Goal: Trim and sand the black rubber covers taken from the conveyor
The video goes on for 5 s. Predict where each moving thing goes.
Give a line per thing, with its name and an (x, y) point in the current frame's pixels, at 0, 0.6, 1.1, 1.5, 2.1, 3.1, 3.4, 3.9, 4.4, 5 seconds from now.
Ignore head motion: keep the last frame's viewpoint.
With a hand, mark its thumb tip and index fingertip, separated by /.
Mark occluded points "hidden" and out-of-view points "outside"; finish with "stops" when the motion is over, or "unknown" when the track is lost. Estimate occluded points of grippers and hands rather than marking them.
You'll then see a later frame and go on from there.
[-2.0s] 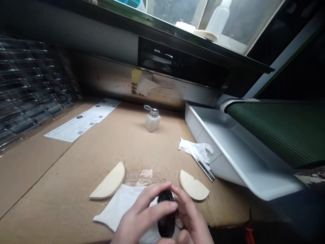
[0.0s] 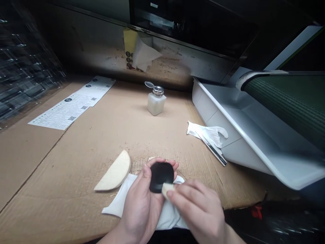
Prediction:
black rubber cover: (161, 177) (162, 177) (161, 177) (163, 178) (163, 177) (161, 178) (163, 180) (163, 181) (162, 180) (157, 182)
notched half-round cream sanding pad: (169, 190) (181, 177) (173, 185) (175, 175) (180, 185) (179, 182) (167, 192) (167, 193) (223, 175) (157, 166)
left hand: (148, 164)/(163, 161) (149, 164)/(163, 160) (149, 163)/(163, 161) (151, 164)/(164, 161) (150, 164)/(163, 162) (150, 164)/(165, 160) (147, 166)/(170, 165) (150, 166)/(172, 167) (143, 162)/(166, 163) (145, 164)/(167, 163)
right hand: (178, 197)/(169, 187) (193, 180)/(185, 173) (182, 195)/(173, 187) (185, 176)/(177, 171) (190, 193)/(181, 191) (191, 186)/(181, 184) (178, 191)/(169, 190) (174, 189)/(166, 192) (217, 171)/(223, 159) (163, 183)/(158, 172)

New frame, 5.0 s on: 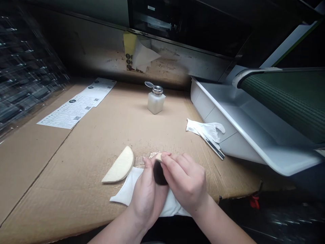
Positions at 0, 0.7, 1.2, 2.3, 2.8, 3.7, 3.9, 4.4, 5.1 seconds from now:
black rubber cover: (159, 174) (158, 177) (165, 171) (168, 174) (162, 171) (162, 168) (159, 172) (166, 172) (167, 171)
notched half-round cream sanding pad: (159, 157) (156, 155) (185, 169) (175, 164) (169, 171) (158, 170) (156, 165) (191, 166) (181, 168)
right hand: (164, 174)/(160, 163) (160, 163)/(157, 153) (187, 171)/(184, 163) (184, 163)/(178, 163) (172, 177)/(167, 169) (163, 180)/(158, 169) (163, 177)/(156, 168) (194, 175)/(189, 170) (191, 175)/(186, 169)

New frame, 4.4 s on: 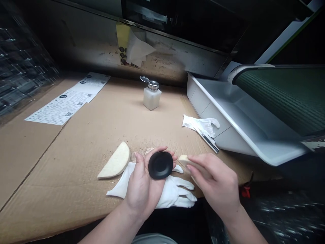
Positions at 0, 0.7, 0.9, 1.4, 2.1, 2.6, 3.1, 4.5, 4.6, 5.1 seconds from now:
notched half-round cream sanding pad: (185, 159) (176, 160) (167, 166) (173, 145) (172, 152) (170, 164) (194, 144) (192, 160) stops
metal utility knife: (209, 141) (209, 141) (209, 141) (209, 141) (209, 141) (209, 141) (209, 141) (193, 132) (185, 143) (187, 142)
left hand: (140, 150)/(164, 148) (144, 152)/(166, 149) (146, 153)/(165, 150) (147, 151)/(164, 149) (150, 152)/(165, 150) (148, 152)/(167, 150) (146, 151)/(161, 149) (144, 151)/(157, 146) (144, 151)/(157, 146) (147, 154)/(156, 146)
right hand: (188, 168)/(184, 163) (185, 168)/(180, 161) (172, 175)/(167, 168) (178, 156)/(174, 148) (184, 150)/(177, 149) (180, 169)/(174, 163) (197, 151)/(192, 147) (194, 136)/(188, 130) (189, 142)/(182, 138) (186, 124)/(185, 127)

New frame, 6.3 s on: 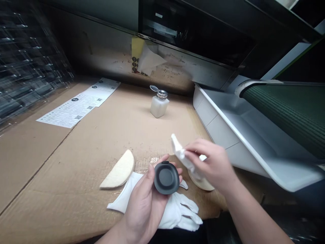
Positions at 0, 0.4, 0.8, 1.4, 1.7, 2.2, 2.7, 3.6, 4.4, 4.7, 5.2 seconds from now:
black rubber cover: (167, 178) (165, 175) (164, 174) (165, 179) (166, 180) (165, 180) (164, 181) (171, 184) (178, 186) (183, 190) (185, 191)
metal utility knife: (198, 157) (198, 157) (198, 157) (198, 157) (198, 157) (198, 157) (198, 157) (198, 157) (198, 157) (195, 153) (225, 177)
small white cloth glove: (185, 155) (235, 131) (216, 138) (206, 142) (200, 137) (170, 101) (174, 96) (174, 159) (190, 134) (206, 144) (206, 144)
left hand: (155, 163)/(168, 157) (145, 163)/(166, 163) (144, 163)/(166, 165) (146, 164)/(167, 163) (151, 161)/(168, 160) unknown
right hand: (187, 151)/(184, 155) (250, 125)/(257, 121) (222, 133)/(222, 132) (209, 135)/(208, 135) (203, 126)/(202, 128) (158, 88)/(161, 89) (173, 85)/(173, 85) (176, 165)/(173, 172) (192, 138)/(190, 138) (191, 155)/(192, 154) (231, 186)/(217, 175)

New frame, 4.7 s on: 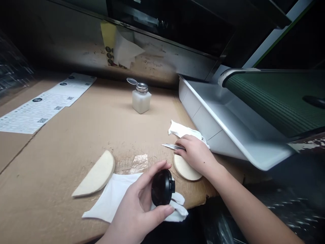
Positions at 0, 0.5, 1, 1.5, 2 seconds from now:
black rubber cover: (162, 188) (166, 188) (168, 186) stops
metal utility knife: (178, 148) (200, 170) (204, 181) (205, 180) (207, 180)
left hand: (173, 201)/(163, 163) (176, 198)/(173, 166) (177, 199)/(171, 166) (177, 196)/(172, 165) (178, 196)/(172, 165)
right hand: (177, 150)/(177, 148) (210, 177)/(197, 167) (211, 189)/(198, 176) (212, 189)/(199, 177) (212, 187)/(199, 177)

